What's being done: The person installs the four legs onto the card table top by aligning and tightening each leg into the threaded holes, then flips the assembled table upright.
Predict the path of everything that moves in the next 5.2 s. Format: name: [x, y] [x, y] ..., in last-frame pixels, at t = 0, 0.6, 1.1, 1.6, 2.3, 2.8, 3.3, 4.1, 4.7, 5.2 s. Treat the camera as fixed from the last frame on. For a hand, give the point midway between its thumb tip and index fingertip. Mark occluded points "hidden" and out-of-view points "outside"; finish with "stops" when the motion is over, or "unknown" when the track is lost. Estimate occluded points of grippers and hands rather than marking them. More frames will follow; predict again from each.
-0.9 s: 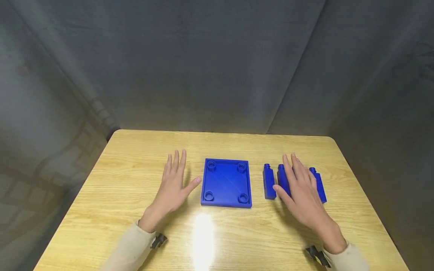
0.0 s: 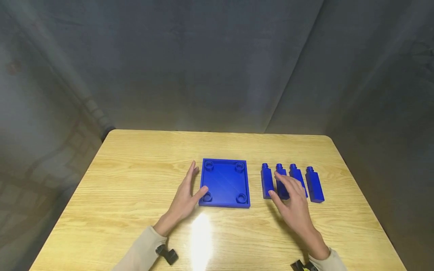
blue table leg: [267, 181] [267, 181] [267, 181] [267, 181] [267, 181] [268, 181] [268, 182] [272, 182] [273, 179] [274, 174]
left hand: [202, 174] [205, 179] [210, 187] [211, 189] unknown
right hand: [276, 184] [271, 190] [268, 192] [269, 194] [269, 193] [272, 190] [275, 190] [282, 186] [286, 177] [284, 167]

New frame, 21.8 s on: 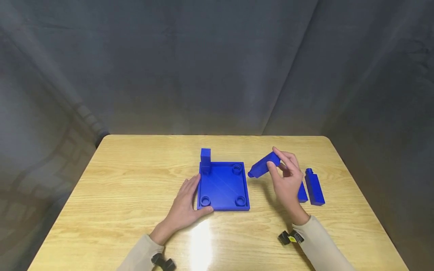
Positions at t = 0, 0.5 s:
blue table leg: [264, 165] [247, 156]
right hand: [275, 157] [254, 146]

